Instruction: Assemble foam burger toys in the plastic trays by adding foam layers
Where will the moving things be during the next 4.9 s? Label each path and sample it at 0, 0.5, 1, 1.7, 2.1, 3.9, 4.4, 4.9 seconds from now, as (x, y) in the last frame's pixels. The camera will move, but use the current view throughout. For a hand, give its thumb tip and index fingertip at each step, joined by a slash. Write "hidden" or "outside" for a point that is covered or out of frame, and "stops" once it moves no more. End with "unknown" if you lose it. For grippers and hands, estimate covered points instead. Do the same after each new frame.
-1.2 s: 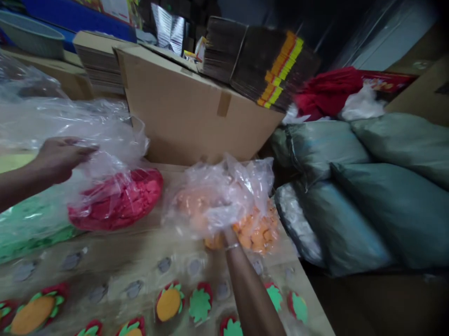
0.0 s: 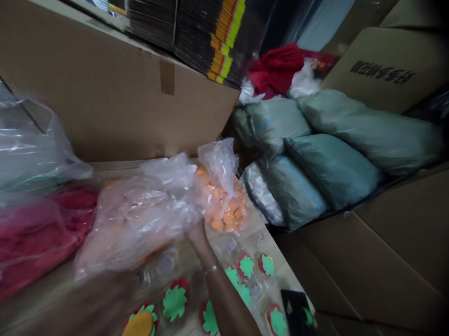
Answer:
tied clear bag of orange foam discs: (222, 193) (219, 190) (222, 189) (224, 185) (224, 185) (208, 186) (192, 195) (194, 204)

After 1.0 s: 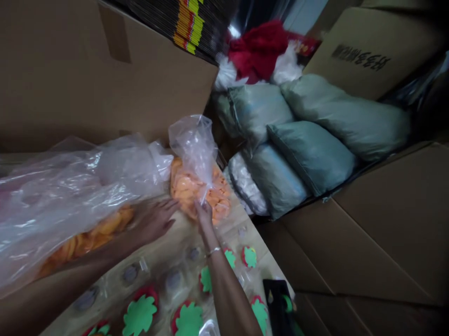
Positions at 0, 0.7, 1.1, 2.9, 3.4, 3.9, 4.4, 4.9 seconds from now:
tied clear bag of orange foam discs: (199, 181) (201, 177) (201, 177) (186, 179) (160, 190) (161, 201) stops
left hand: (185, 215)/(185, 206) (197, 208)/(190, 214) (196, 203)/(194, 209) unknown
right hand: (197, 200)/(199, 206) (207, 190)/(203, 204) (205, 192)/(200, 204) (222, 192)/(222, 189) (203, 201)/(205, 196) (173, 242)/(168, 243) (166, 245)/(164, 238) (172, 240)/(173, 233)

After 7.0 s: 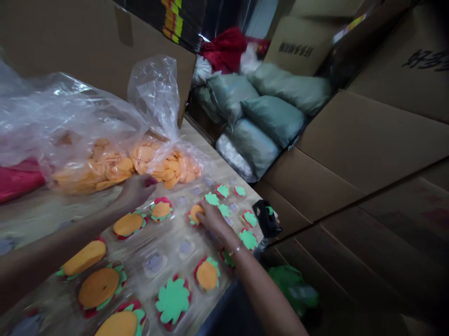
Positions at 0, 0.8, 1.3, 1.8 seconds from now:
left hand: (157, 187)/(157, 186) (176, 177)/(170, 182) unknown
right hand: (198, 216)/(194, 212) (173, 166)/(170, 165) (225, 186)/(225, 186) (201, 184)/(200, 181)

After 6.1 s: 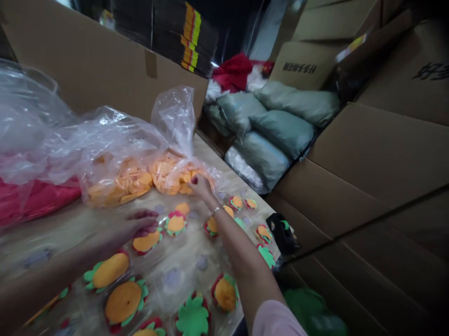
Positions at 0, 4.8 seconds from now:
right hand: (188, 185)/(190, 185) (227, 295)/(232, 276)

